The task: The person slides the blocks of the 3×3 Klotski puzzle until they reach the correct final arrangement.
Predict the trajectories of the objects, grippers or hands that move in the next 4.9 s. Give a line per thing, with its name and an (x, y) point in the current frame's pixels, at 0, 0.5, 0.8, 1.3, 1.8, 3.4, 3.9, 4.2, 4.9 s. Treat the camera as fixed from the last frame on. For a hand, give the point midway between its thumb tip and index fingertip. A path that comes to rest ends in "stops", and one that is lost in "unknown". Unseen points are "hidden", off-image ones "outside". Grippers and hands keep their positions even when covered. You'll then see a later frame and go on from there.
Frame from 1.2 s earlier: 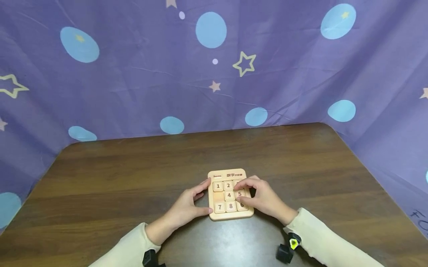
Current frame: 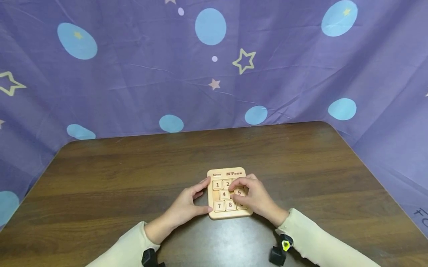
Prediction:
wooden number 5 tile: (239, 193) (239, 193) (239, 193) (239, 193) (239, 193) (235, 194) (232, 194) stops
right hand: (226, 194) (219, 194) (221, 194) (236, 192) (240, 193) (236, 193) (233, 193) stops

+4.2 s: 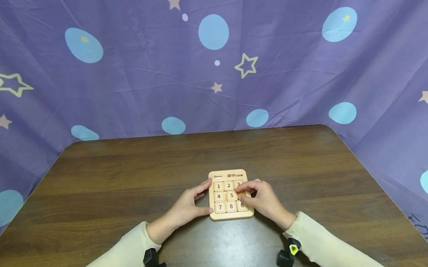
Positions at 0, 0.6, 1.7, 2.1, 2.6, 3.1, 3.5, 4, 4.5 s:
wooden number 6 tile: (242, 205) (242, 205) (242, 205) (243, 206) (241, 201) (240, 195) stops
right hand: (233, 194) (231, 195) (238, 205) (237, 205) (236, 201) (236, 196) stops

